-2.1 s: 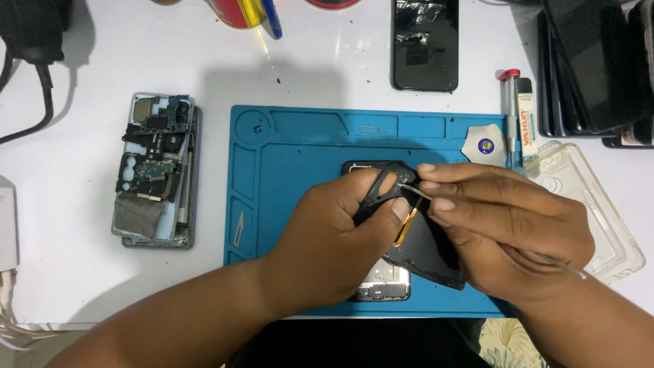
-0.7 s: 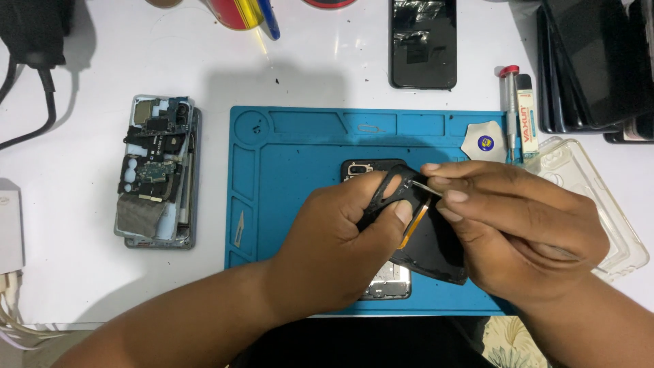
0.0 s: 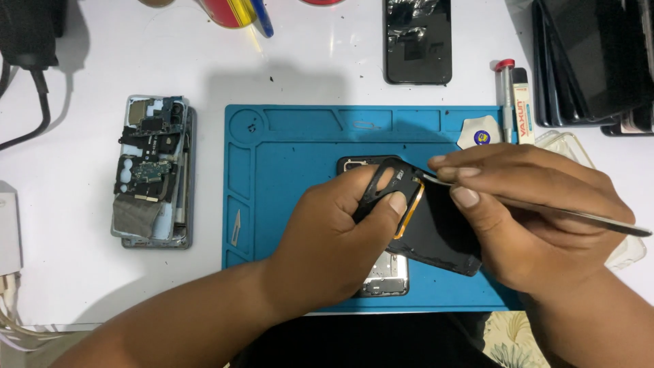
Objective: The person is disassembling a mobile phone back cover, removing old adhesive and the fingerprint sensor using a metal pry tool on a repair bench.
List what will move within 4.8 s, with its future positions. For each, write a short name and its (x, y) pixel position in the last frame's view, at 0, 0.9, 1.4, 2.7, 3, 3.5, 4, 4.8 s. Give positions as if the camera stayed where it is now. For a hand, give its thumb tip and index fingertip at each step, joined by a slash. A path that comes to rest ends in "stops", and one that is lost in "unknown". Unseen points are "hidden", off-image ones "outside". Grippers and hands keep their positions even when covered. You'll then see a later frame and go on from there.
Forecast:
black phone back cover: (424, 225) (426, 234) (423, 225) (432, 265) (449, 280) (434, 243) (448, 186) (421, 214)
thin metal pry tool: (536, 208) (496, 211) (530, 200) (499, 163) (507, 180) (485, 134) (492, 137) hidden
left hand: (394, 198)/(385, 224) (408, 212)/(380, 241) (392, 200)/(388, 225) (409, 193)/(405, 227) (408, 207)/(410, 233) (407, 191)/(404, 218) (320, 147)/(326, 147) (412, 223)/(426, 189)
right hand: (455, 181)/(459, 180) (440, 203)/(445, 195) (449, 181)/(456, 180) (457, 181)/(462, 172) (467, 191)/(469, 182) (465, 149)/(441, 162) (465, 144)/(484, 181) (463, 151)/(448, 164)

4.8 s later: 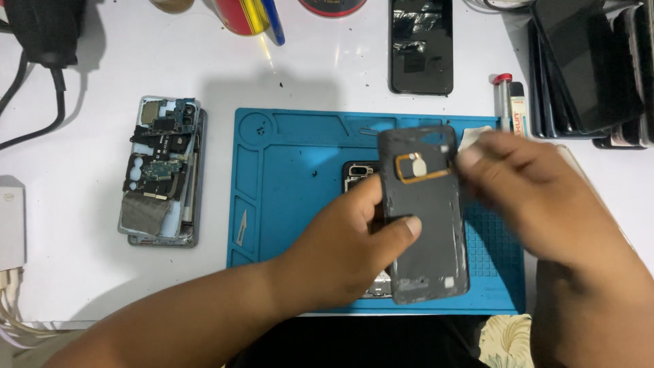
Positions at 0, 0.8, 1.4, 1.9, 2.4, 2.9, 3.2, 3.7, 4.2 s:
black phone back cover: (424, 215) (432, 268) (432, 267) (424, 270) (422, 268) (422, 276) (418, 270) (418, 265) (416, 262)
thin metal pry tool: hidden (525, 178) (547, 177) (538, 194) (537, 188) (539, 187) (537, 185) (544, 194) (542, 179)
left hand: (416, 223)/(428, 191) (428, 261)/(460, 219) (427, 265)/(468, 201) (424, 249)/(451, 173) (426, 234)/(459, 174) (425, 236)/(461, 180) (421, 227)/(455, 182) (422, 223)/(449, 161) (417, 221)/(445, 164)
right hand: (463, 157)/(449, 169) (493, 186)/(519, 170) (525, 175)/(553, 172) (514, 201)/(535, 191) (504, 188)/(541, 184) (499, 192)/(535, 183) (487, 182)/(506, 181) (501, 195)/(545, 182) (503, 160)/(540, 166)

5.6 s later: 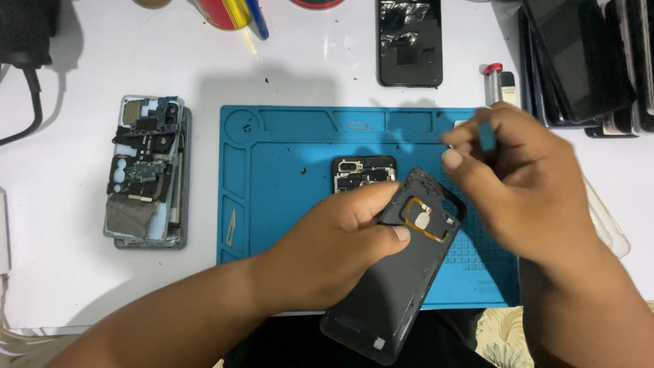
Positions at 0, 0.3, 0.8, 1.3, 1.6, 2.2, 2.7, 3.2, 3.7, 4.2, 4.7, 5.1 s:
black phone back cover: (396, 266) (422, 226) (402, 243) (430, 200) (422, 184) (442, 169) (441, 178) (450, 171) (448, 174) (444, 197) (354, 110) (356, 113)
thin metal pry tool: (478, 138) (477, 149) (474, 168) (551, 124) (541, 118) (583, 113) (577, 119) (585, 119) (582, 111) (568, 116) (499, 199) (458, 205)
left hand: (403, 231)/(402, 239) (399, 204)/(407, 230) (400, 198)/(361, 224) (353, 152)/(350, 119) (347, 160)/(375, 142) (353, 156)/(373, 155) (365, 179)/(369, 191) (370, 184)/(391, 162) (365, 203)/(407, 177) (379, 239)/(423, 214) (345, 141)/(377, 104) (349, 146)/(380, 104)
right hand: (452, 151)/(452, 139) (465, 140)/(460, 154) (436, 167)/(435, 185) (503, 119)/(499, 131) (493, 116)/(489, 134) (545, 100)/(535, 113) (540, 107)/(528, 123) (559, 103)/(546, 113) (544, 92)/(535, 103) (509, 103)/(506, 105) (505, 197)/(461, 189) (418, 207)/(425, 202)

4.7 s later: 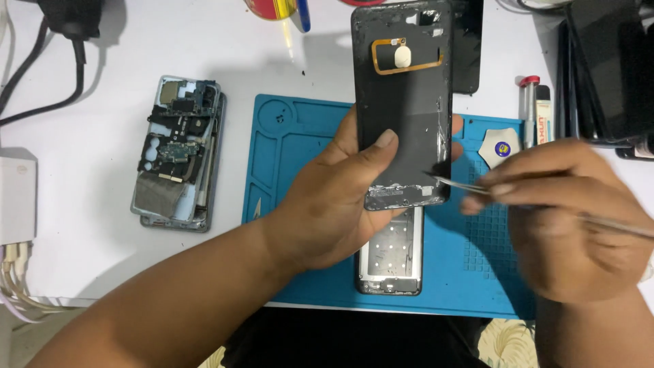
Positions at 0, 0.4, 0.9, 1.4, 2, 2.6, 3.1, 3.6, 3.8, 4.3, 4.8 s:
thin metal pry tool: (542, 206) (497, 210) (496, 214) (494, 217) (505, 218) (504, 219) (501, 218) (502, 222) (499, 222) (467, 171) (472, 171)
left hand: (395, 137)/(424, 104) (396, 143)/(424, 105) (400, 148)/(439, 119) (396, 148)/(429, 109) (400, 154)/(435, 109) (400, 153)/(434, 110) (396, 149)/(426, 105) (398, 153)/(426, 103) (399, 149)/(423, 101) (417, 157)/(432, 103) (417, 162)/(438, 111)
right hand: (549, 204)/(500, 194) (454, 209)/(462, 204) (460, 214)/(469, 210) (449, 207)/(457, 207) (455, 213)/(468, 211) (453, 213)/(460, 214) (446, 203)/(459, 203) (449, 212)/(460, 215) (441, 217)/(445, 215) (406, 196)/(444, 153) (401, 200)/(451, 161)

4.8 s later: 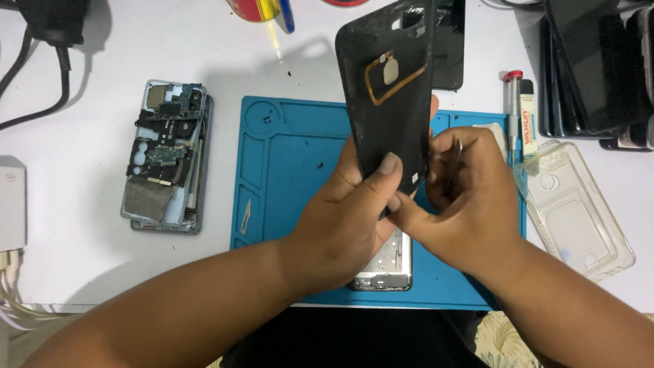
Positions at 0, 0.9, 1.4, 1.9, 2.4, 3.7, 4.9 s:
black phone back cover: (388, 107) (372, 105) (417, 120) (407, 132) (409, 137) (425, 129) (418, 138)
thin metal pry tool: (455, 166) (463, 157) (482, 156) (473, 157) (473, 155) (500, 145) (487, 152)
left hand: (398, 158)/(419, 107) (400, 160)/(419, 114) (399, 199)/(391, 107) (399, 202)/(393, 115) (396, 203)/(401, 125) (422, 204)/(427, 132) (414, 208)/(423, 136)
right hand: (388, 196)/(435, 156) (431, 169)/(436, 158) (440, 178)/(447, 177) (431, 181)/(446, 190) (432, 183)/(441, 188) (455, 177)/(449, 166) (447, 184)/(438, 171)

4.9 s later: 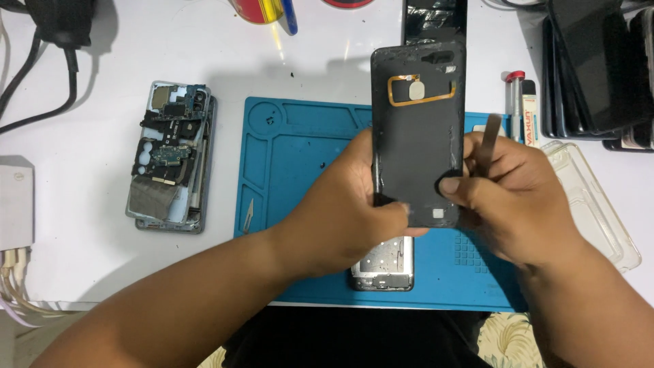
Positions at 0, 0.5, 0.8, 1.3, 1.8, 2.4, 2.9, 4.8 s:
black phone back cover: (417, 138) (417, 136) (395, 122) (444, 134) (485, 159) (487, 186) (468, 196) (463, 202)
thin metal pry tool: (486, 151) (473, 156) (556, 112) (504, 136) (536, 147) (531, 173) (504, 180) (463, 217)
left hand: (413, 207)/(422, 136) (426, 189)/(414, 136) (404, 167)/(402, 130) (371, 159)/(390, 195) (395, 243)/(399, 148) (382, 267)/(316, 186) (408, 330)/(441, 251) (352, 189)/(348, 189)
right hand: (446, 184)/(437, 170) (435, 185)/(427, 170) (524, 133)/(509, 132) (460, 151)/(450, 123) (503, 156)/(514, 169) (496, 186)/(502, 192) (483, 193)/(504, 168) unknown

